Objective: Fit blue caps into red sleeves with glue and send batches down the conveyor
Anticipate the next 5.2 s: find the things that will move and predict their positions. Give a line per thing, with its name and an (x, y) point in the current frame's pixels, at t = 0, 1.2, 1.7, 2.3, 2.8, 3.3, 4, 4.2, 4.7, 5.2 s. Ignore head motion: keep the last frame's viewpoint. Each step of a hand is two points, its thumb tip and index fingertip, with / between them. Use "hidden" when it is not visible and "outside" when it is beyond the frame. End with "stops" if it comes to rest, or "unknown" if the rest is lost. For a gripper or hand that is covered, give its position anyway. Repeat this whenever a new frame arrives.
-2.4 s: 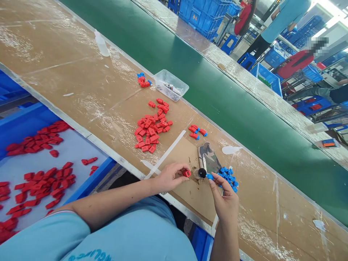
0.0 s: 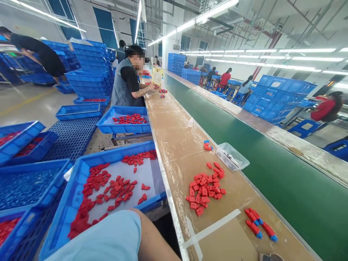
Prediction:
red plastic sleeve: hidden (225, 193) outside outside outside outside outside outside outside outside

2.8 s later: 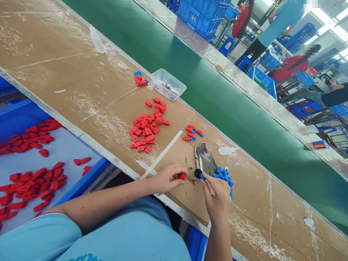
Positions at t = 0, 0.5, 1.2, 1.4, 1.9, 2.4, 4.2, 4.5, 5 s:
red plastic sleeve: (182, 175) (183, 176) (183, 177) (183, 178) (182, 186) (184, 191) (185, 140) stops
blue plastic cap: (202, 177) (201, 176) (189, 180) (188, 181) (186, 188) (188, 194) (190, 142) stops
red plastic sleeve: hidden hidden hidden hidden hidden hidden (176, 136) (180, 164) (182, 173)
blue plastic cap: hidden hidden hidden hidden hidden hidden hidden (215, 194) (205, 179)
left hand: (183, 181)/(188, 178) (182, 181)/(188, 176) (183, 181)/(187, 180) (182, 181)/(186, 179) (184, 187)/(184, 190) (184, 195)/(181, 197) (175, 139)/(178, 139) (178, 165)/(182, 164) (181, 175)/(187, 174)
right hand: (204, 180)/(201, 175) (203, 180)/(200, 174) (191, 184)/(190, 179) (189, 185)/(189, 179) (186, 191)/(183, 188) (187, 198)/(187, 195) unknown

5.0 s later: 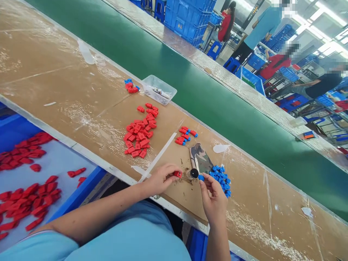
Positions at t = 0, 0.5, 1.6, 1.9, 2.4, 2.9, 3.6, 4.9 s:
red plastic sleeve: (177, 174) (177, 175) (178, 178) (177, 182) (182, 199) (185, 203) (182, 147) (182, 147)
blue plastic cap: (201, 178) (198, 176) (184, 181) (182, 184) (187, 202) (188, 208) (186, 151) (186, 151)
blue plastic cap: hidden hidden hidden hidden hidden hidden (219, 192) (205, 181)
left hand: (177, 176)/(183, 175) (178, 178)/(183, 177) (180, 182)/(183, 180) (179, 186)/(183, 187) (180, 202)/(186, 204) (185, 207)/(189, 210) (157, 141)/(157, 140) (174, 173)/(181, 169)
right hand: (202, 181)/(201, 175) (199, 179)/(197, 173) (184, 185)/(183, 180) (183, 188)/(181, 185) (181, 202)/(180, 182) (185, 216)/(181, 182) (217, 192)/(217, 192) (204, 184)/(205, 178)

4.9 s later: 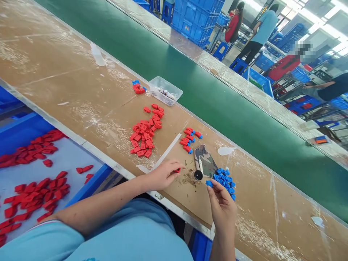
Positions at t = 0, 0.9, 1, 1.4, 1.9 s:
red plastic sleeve: (177, 170) (183, 178) stops
blue plastic cap: (209, 184) (201, 177) (202, 177) (198, 182) (187, 182)
left hand: (178, 174)/(186, 171) (182, 183)/(188, 179) (182, 182)/(187, 180) stops
right hand: (209, 187)/(210, 181) (204, 181)/(203, 176) (204, 181)/(203, 176) (200, 185)/(200, 180) (189, 187)/(189, 181)

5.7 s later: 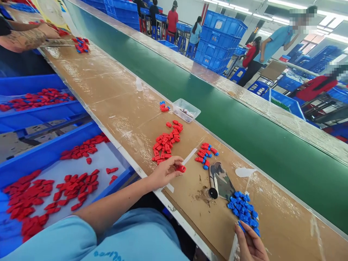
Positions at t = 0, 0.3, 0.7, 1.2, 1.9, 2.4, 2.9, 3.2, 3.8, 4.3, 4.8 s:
red plastic sleeve: (181, 168) (191, 183) (196, 188) (194, 186) (196, 189) (196, 188) (197, 191) (197, 192) (195, 198) (194, 212) (196, 183)
blue plastic cap: (241, 225) (231, 221) (224, 211) (221, 202) (216, 196) (216, 196) (212, 200) (201, 195) (199, 201) (199, 215) (200, 186)
left hand: (181, 171)/(182, 164) (192, 185)/(194, 185) (196, 191)/(199, 192) (196, 192)/(199, 191) (196, 196)/(198, 192) (197, 192)/(202, 192) (198, 195)/(200, 195) (197, 197)/(200, 196) (197, 201)/(200, 204) (196, 219)/(192, 220) (201, 239)/(202, 248)
right hand: (236, 225)/(240, 223) (227, 222)/(230, 217) (221, 213)/(223, 207) (221, 206)/(220, 198) (220, 201)/(217, 195) (220, 200)/(216, 194) (213, 206)/(213, 198) (203, 202)/(202, 196) (200, 206)/(198, 201) (197, 216)/(197, 209) (199, 229)/(191, 199)

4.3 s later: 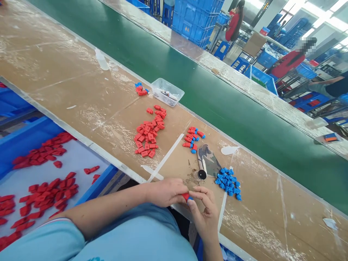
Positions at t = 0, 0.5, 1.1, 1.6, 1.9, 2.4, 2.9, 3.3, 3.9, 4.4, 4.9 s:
red plastic sleeve: (185, 196) (185, 169) (185, 146) (182, 145) stops
blue plastic cap: (190, 199) (189, 171) (188, 148) stops
red plastic sleeve: hidden hidden hidden hidden hidden (172, 159) (178, 167) (181, 172) (184, 175) (184, 175) (187, 179)
blue plastic cap: hidden hidden hidden (240, 197) (233, 193) (226, 189) (213, 184) (209, 179) (207, 177) (208, 177) (197, 182)
left hand: (187, 201)/(184, 203) (193, 219)/(195, 224) (181, 149)/(182, 143) (151, 149)/(156, 150) (159, 148)/(162, 151) (171, 160)/(175, 162) (177, 169)/(183, 170) (179, 174)/(187, 172) (181, 179)/(192, 175) (184, 180)/(190, 174) (187, 182)/(190, 180)
right hand: (188, 199)/(188, 193) (191, 213)/(181, 187) (236, 195)/(238, 196) (236, 196)/(240, 193) (229, 196)/(235, 192) (222, 191)/(227, 187) (213, 188)/(214, 181) (210, 183)/(210, 177) (208, 181)/(206, 175) (209, 180)/(210, 176) (198, 186)/(199, 180)

